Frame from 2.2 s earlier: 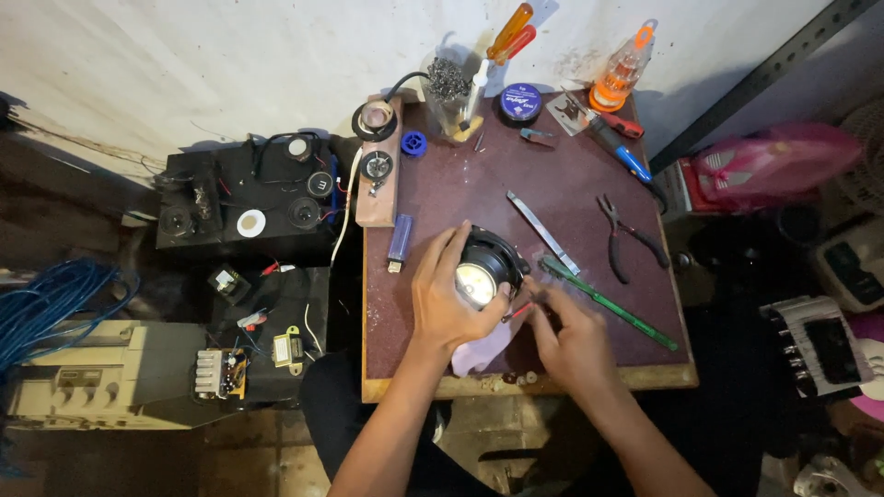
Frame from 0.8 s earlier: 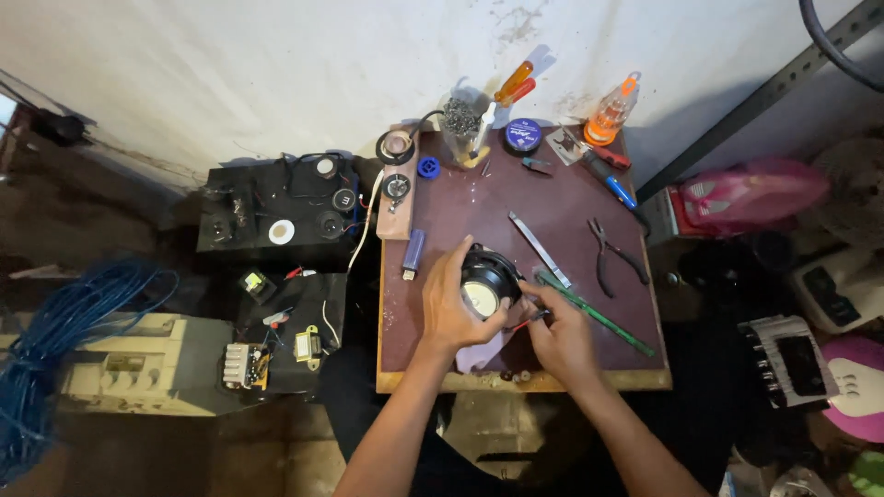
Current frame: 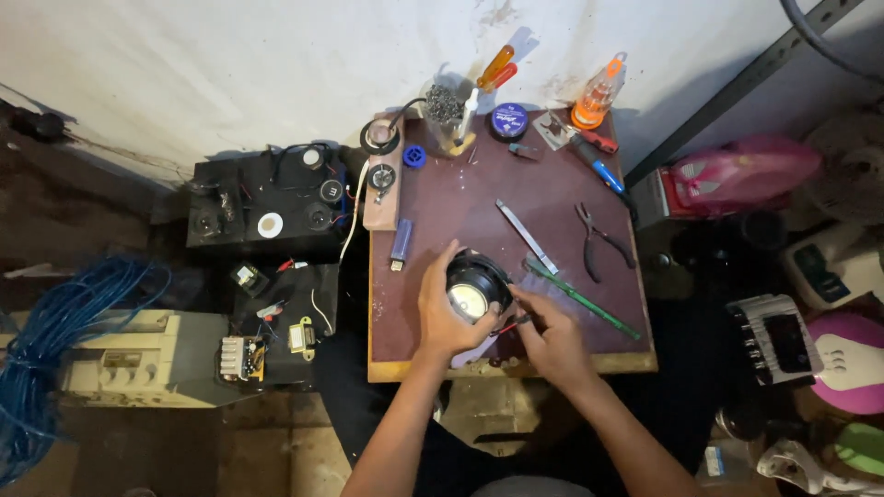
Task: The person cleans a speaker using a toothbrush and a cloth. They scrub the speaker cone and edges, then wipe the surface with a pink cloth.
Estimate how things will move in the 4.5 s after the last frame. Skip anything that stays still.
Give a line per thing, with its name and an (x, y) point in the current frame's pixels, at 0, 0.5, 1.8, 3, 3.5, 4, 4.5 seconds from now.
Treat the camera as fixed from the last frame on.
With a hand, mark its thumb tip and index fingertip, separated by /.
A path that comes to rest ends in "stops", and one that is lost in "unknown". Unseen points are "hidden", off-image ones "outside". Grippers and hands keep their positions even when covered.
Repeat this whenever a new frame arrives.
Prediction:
round black speaker: (475, 290) (479, 299) (481, 305) stops
small red and black screwdriver: (525, 304) (523, 304) (521, 304) (521, 326) stops
left hand: (496, 306)/(455, 242) (502, 314)/(463, 251) (506, 319)/(466, 264) (488, 336)/(484, 265) (492, 329)/(486, 274) stops
right hand: (518, 307)/(507, 289) (514, 306)/(503, 285) (520, 312)/(506, 291) (513, 332)/(505, 310) (511, 329)/(504, 314) (517, 329)/(507, 315) (513, 336)/(504, 317)

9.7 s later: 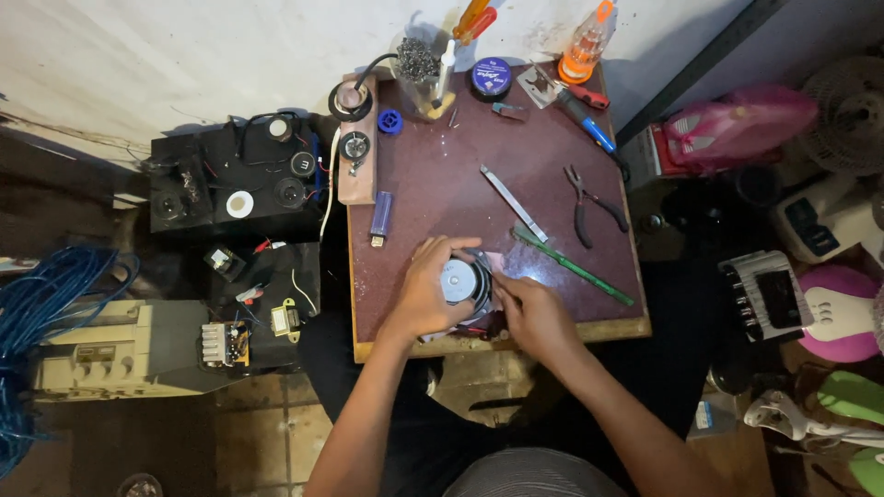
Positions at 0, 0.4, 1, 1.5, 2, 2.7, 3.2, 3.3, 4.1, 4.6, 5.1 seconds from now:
round black speaker: (464, 282) (464, 281) (464, 280) (463, 281) (463, 282) (455, 277) (450, 263) (451, 264) (456, 268) (453, 267) (450, 264)
green toothbrush: (572, 266) (572, 266) (572, 266) (572, 266) (572, 266) (572, 266) (572, 266) (572, 266) (507, 255) (522, 265) (523, 287)
small red and black screwdriver: (507, 290) (505, 280) (507, 299) (502, 298) (500, 299) (512, 300) (487, 310) (488, 307) (523, 306) stops
left hand: (468, 303)/(482, 246) (468, 303)/(479, 243) (469, 301)/(479, 241) (469, 301)/(477, 242) (468, 301)/(477, 243) (466, 296)/(454, 232) (468, 277)/(443, 221) (470, 279)/(449, 224) (472, 282)/(450, 231) (470, 281)/(441, 236) (468, 277)/(434, 234)
right hand: (499, 295)/(489, 277) (498, 285)/(486, 270) (502, 308)/(496, 288) (501, 305)/(497, 287) (498, 302)/(493, 285) (512, 302)/(508, 282) (492, 326)/(483, 306) (503, 321)/(493, 303) (512, 271)/(510, 258) (536, 279)/(535, 268) (534, 308)/(538, 298)

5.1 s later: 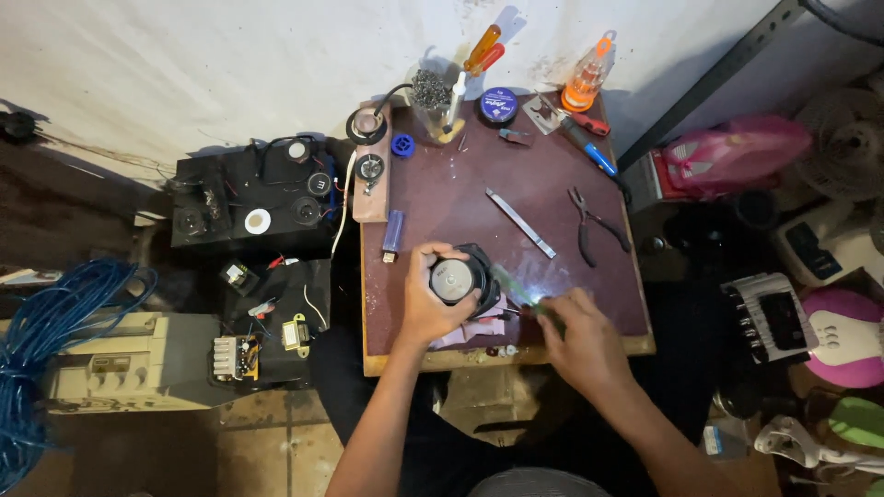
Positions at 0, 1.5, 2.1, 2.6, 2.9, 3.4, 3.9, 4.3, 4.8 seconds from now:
green toothbrush: (530, 302) (532, 289) (537, 281) (555, 282) stops
small red and black screwdriver: (525, 312) (525, 312) (525, 312) (546, 312) (526, 301) (517, 304) (517, 313) (514, 314) (513, 307)
left hand: (477, 292)/(445, 250) (475, 295)/(443, 251) (477, 296)/(453, 252) (477, 297)/(456, 253) (477, 299)/(462, 255) stops
right hand: (541, 323)/(544, 314) (562, 277)/(548, 284) (548, 295)/(555, 289) (548, 326)/(550, 314) (524, 314)/(523, 306) (514, 312)/(512, 310) (517, 326)/(515, 323) (515, 327)/(514, 325) (508, 322)/(513, 318)

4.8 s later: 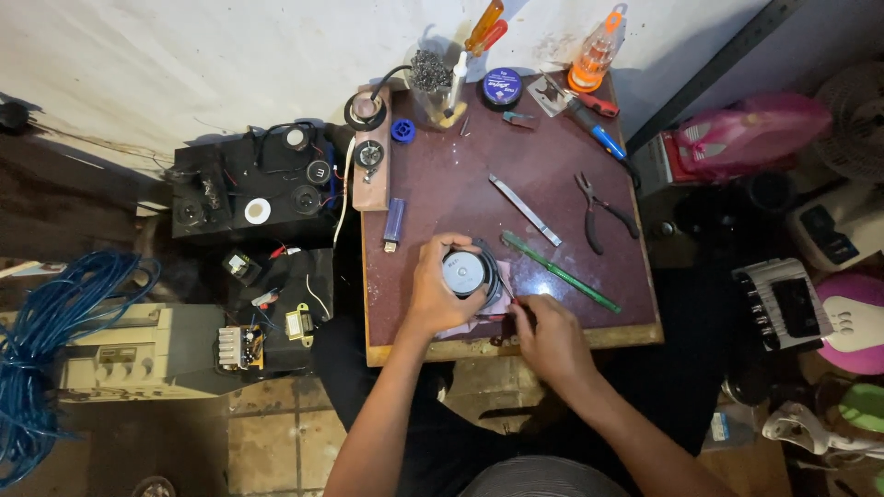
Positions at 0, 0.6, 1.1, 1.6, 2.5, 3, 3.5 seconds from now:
right hand: (512, 312)/(516, 308) (515, 293)/(514, 294) (518, 295)/(517, 294) (521, 299)/(520, 297) (515, 291)/(516, 291) stops

